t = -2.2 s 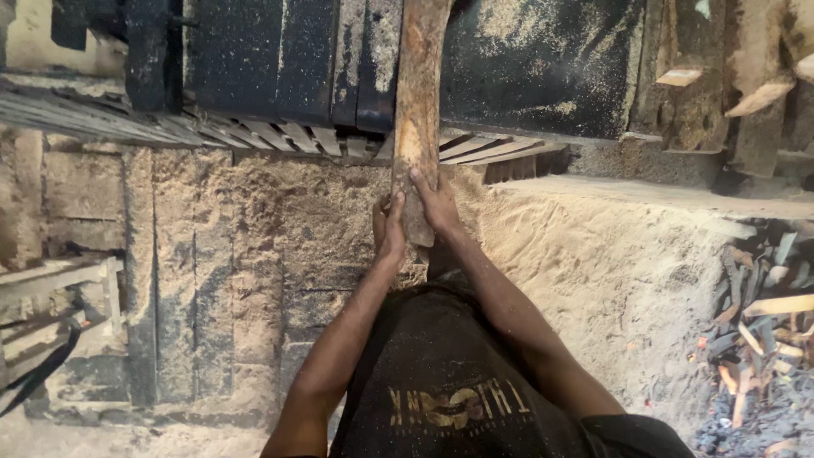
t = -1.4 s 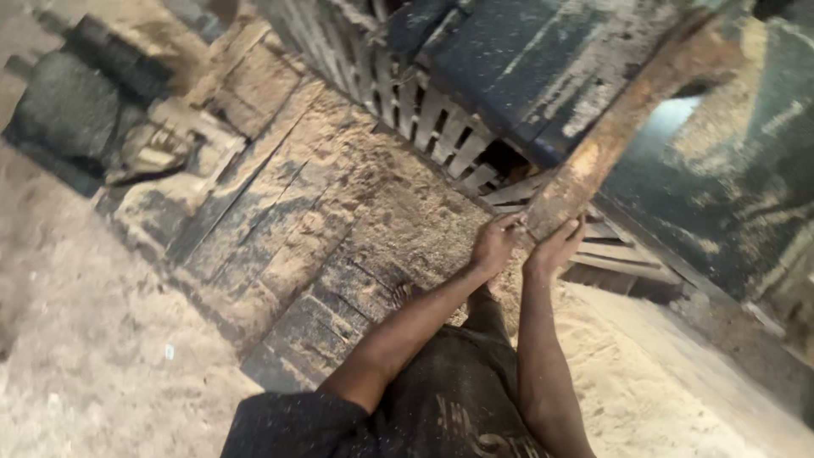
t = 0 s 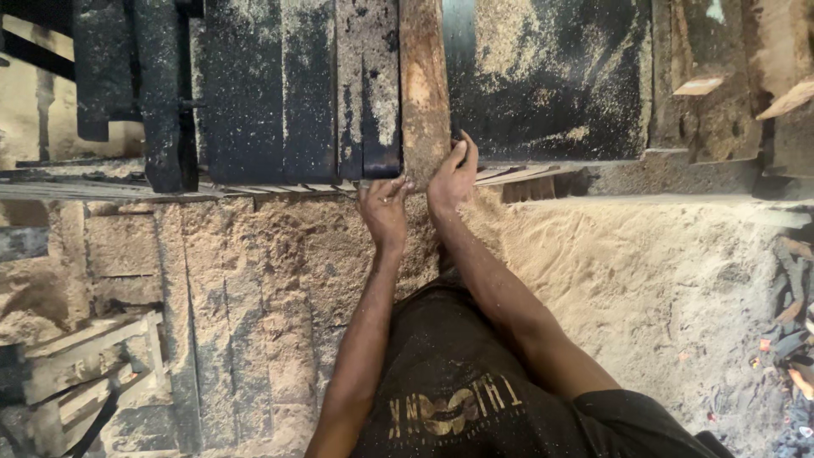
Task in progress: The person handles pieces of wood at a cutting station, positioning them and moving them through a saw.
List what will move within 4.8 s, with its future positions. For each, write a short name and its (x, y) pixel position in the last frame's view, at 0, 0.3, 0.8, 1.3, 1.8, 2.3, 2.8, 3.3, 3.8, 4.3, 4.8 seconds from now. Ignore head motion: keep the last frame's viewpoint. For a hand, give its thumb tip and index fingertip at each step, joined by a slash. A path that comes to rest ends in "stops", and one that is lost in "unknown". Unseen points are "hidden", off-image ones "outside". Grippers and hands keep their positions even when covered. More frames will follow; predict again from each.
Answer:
brown wood slab with a knobbed end: (424, 70) (430, 52) (621, 87) stops
thin bark-edged wood slab: (702, 43) (702, 43) (702, 43) (678, 38) (622, 103) (511, 195) (417, 217) (398, 186) (397, 170) (401, 176) (404, 184)
left hand: (408, 187)/(402, 180) (404, 161)/(404, 151) (408, 217)/(408, 215) (400, 363)/(386, 349) (472, 264)/(471, 256) (467, 311)/(454, 288) (421, 337)/(409, 314) (398, 277)/(399, 259) (394, 255)/(381, 247) (403, 250)/(394, 234) (399, 280)/(391, 263)
right hand: (463, 147)/(462, 137) (470, 119)/(472, 107) (530, 138)/(537, 128) (656, 82)/(713, 56) (539, 214)/(582, 222) (482, 279)/(491, 259) (400, 307)/(433, 261) (395, 245)/(420, 201) (389, 217)/(420, 175) (401, 213)/(420, 185) (421, 241)/(421, 218)

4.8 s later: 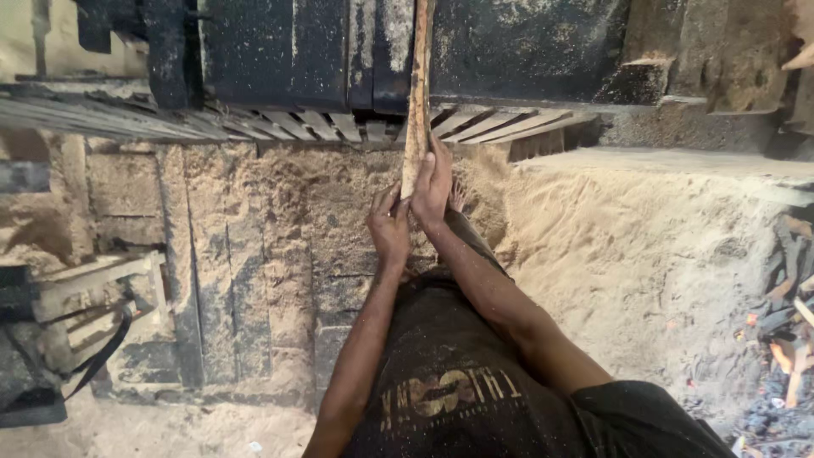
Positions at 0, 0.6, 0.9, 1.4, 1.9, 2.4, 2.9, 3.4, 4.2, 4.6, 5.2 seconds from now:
brown wood slab with a knobbed end: (654, 28) (654, 28) (654, 28) (654, 28) (620, 15) (549, 54) (501, 111) (412, 130) (415, 67) (417, 76) (415, 69)
thin bark-edged wood slab: (420, 83) (420, 24) (420, 17) (705, 70) stops
left hand: (406, 201)/(399, 184) (410, 124)/(404, 106) (409, 93)/(402, 77) (415, 36)/(390, 28) (386, 189)/(386, 203) (449, 197)/(443, 187) (465, 220)/(451, 193) (408, 258)/(398, 238) (396, 151)/(384, 152) (406, 202)/(388, 180) (401, 209)/(396, 192)
right hand: (432, 160)/(431, 139) (435, 69)/(447, 56) (434, 65)/(439, 68) (442, 66)/(445, 62) (591, 48)/(661, 14) (506, 153)/(547, 134) (477, 190)/(504, 178) (383, 218)/(429, 174) (381, 111)/(425, 76) (418, 158)/(438, 136) (435, 159)/(432, 145)

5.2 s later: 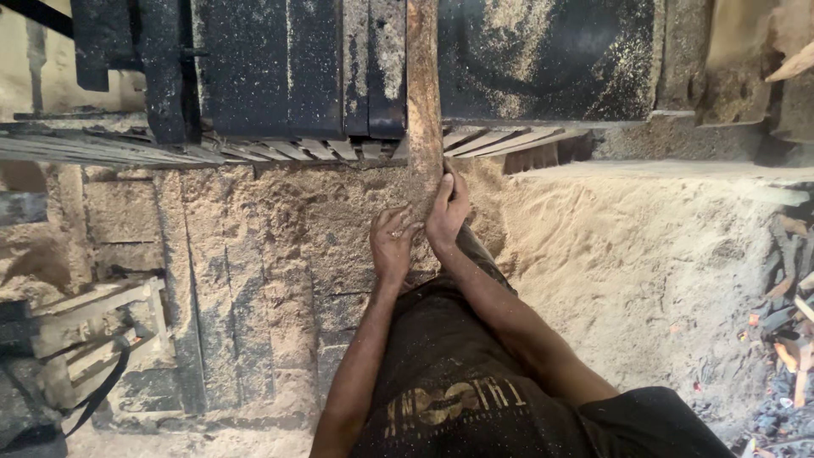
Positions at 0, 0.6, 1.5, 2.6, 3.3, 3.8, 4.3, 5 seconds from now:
brown wood slab with a knobbed end: (424, 89) (427, 66) (390, 20) stops
thick curved log with a pale sawn face: hidden hidden hidden outside (553, 93) (506, 132) (470, 162) (416, 193)
left hand: (418, 226)/(412, 210) (421, 183)/(415, 168) (388, 223)/(387, 218) (415, 318)/(405, 322) (408, 261)/(400, 252) (473, 228)/(450, 211) (427, 283)/(385, 247) (410, 275)/(394, 253)
right hand: (450, 177)/(446, 163) (458, 133)/(459, 119) (484, 169)/(487, 165) (640, 10)/outside (507, 222)/(531, 184) (491, 217)/(500, 207) (455, 223)/(456, 215) (417, 236)/(441, 209)

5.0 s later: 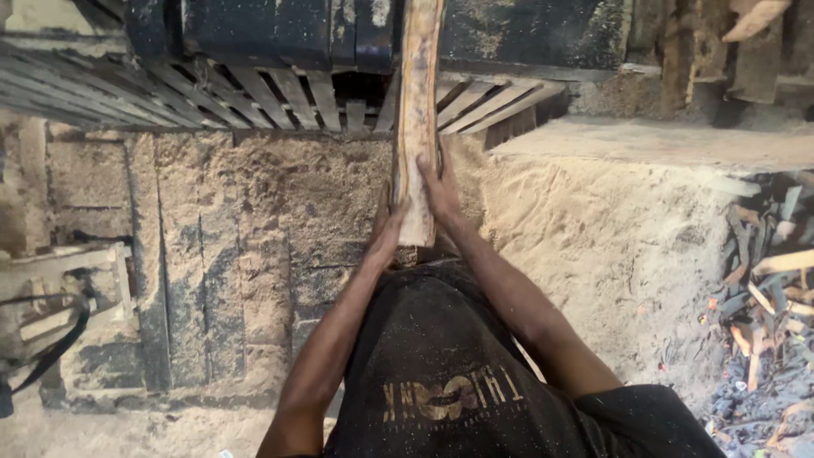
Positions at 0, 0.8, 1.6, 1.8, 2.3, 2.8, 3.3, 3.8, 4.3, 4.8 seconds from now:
thick curved log with a pale sawn face: (418, 114) (420, 89) (497, 181) (521, 81) (416, 120) (419, 105) (419, 89) (419, 90) (418, 61) (421, 40)
left hand: (409, 199)/(392, 183) (396, 155)/(390, 146) (382, 266)/(409, 194) (417, 239)/(369, 167) (420, 221)/(409, 205) (412, 184)/(394, 171) (409, 179)/(396, 166) (415, 172)/(397, 156) (412, 139)/(396, 125) (421, 139)/(391, 113)
right hand: (419, 155)/(442, 135) (425, 145)/(451, 132) (423, 137)/(428, 114) (484, 100)/(491, 76) (416, 190)/(436, 166) (429, 166)/(445, 148) (427, 159)/(446, 140) (432, 162)/(449, 142) (430, 124)/(443, 108) (437, 103)/(445, 80)

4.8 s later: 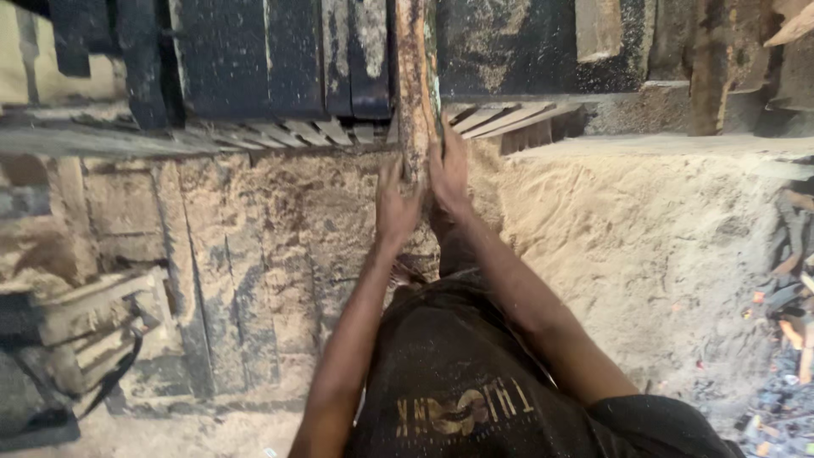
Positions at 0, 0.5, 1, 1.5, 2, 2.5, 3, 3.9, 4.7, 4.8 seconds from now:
brown wood slab with a knobbed end: (598, 28) (598, 28) (598, 28) (598, 28) (598, 28) (598, 28) (598, 28) (500, 88) (409, 154) (399, 145)
thick curved log with a pale sawn face: (416, 76) (438, 63) (445, 37) (435, 14) (424, 8) outside outside stops
left hand: (422, 172)/(391, 148) (420, 188)/(416, 171) (424, 158)/(417, 139) (416, 125)/(410, 107) (414, 90)/(404, 68) (396, 261)/(397, 257) (360, 250)/(363, 242) (451, 192)/(443, 177) (411, 246)/(403, 233) (406, 233)/(400, 218)
right hand: (436, 137)/(443, 111) (454, 135)/(450, 127) (459, 98)/(456, 88) (453, 65)/(450, 64) (448, 70)/(451, 60) (454, 39)/(450, 38) (442, 27)/outside (471, 190)/(501, 165) (393, 212)/(427, 164) (390, 200)/(418, 150)

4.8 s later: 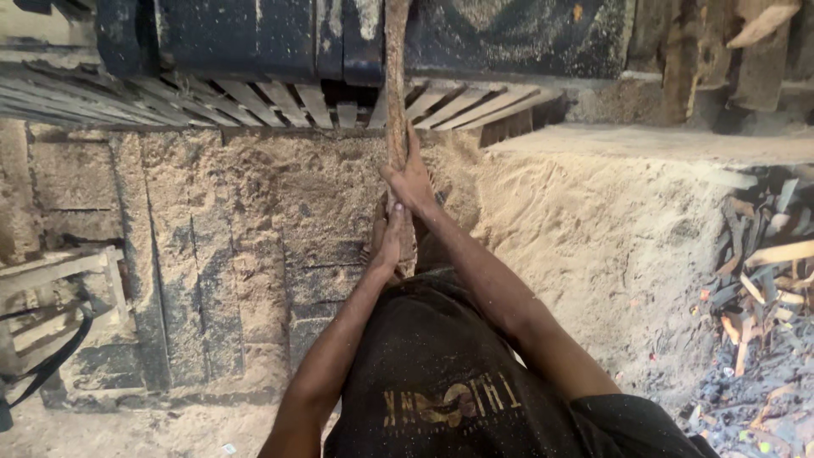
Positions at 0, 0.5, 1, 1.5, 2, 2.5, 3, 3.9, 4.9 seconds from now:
brown wood slab with a knobbed end: (397, 114) (399, 57) (417, 35) (438, 37) (419, 20) (419, 24) outside outside outside
thick curved log with a pale sawn face: outside outside outside outside outside outside outside outside (472, 127)
left hand: (398, 207)/(391, 194) (398, 157)/(386, 151) (404, 184)/(387, 158) (412, 202)/(399, 167) (410, 156)/(395, 126) (403, 138)/(396, 119) (414, 81)/(396, 59) (404, 245)/(397, 228) (386, 241)/(383, 235)
right hand: (384, 171)/(416, 122) (385, 116)/(420, 68) (378, 141)/(416, 108) (397, 147)/(425, 137) (389, 108)/(407, 105) (401, 109)/(414, 95) (409, 45)/(417, 42) (538, 41)/(569, 19) (410, 208)/(445, 189)

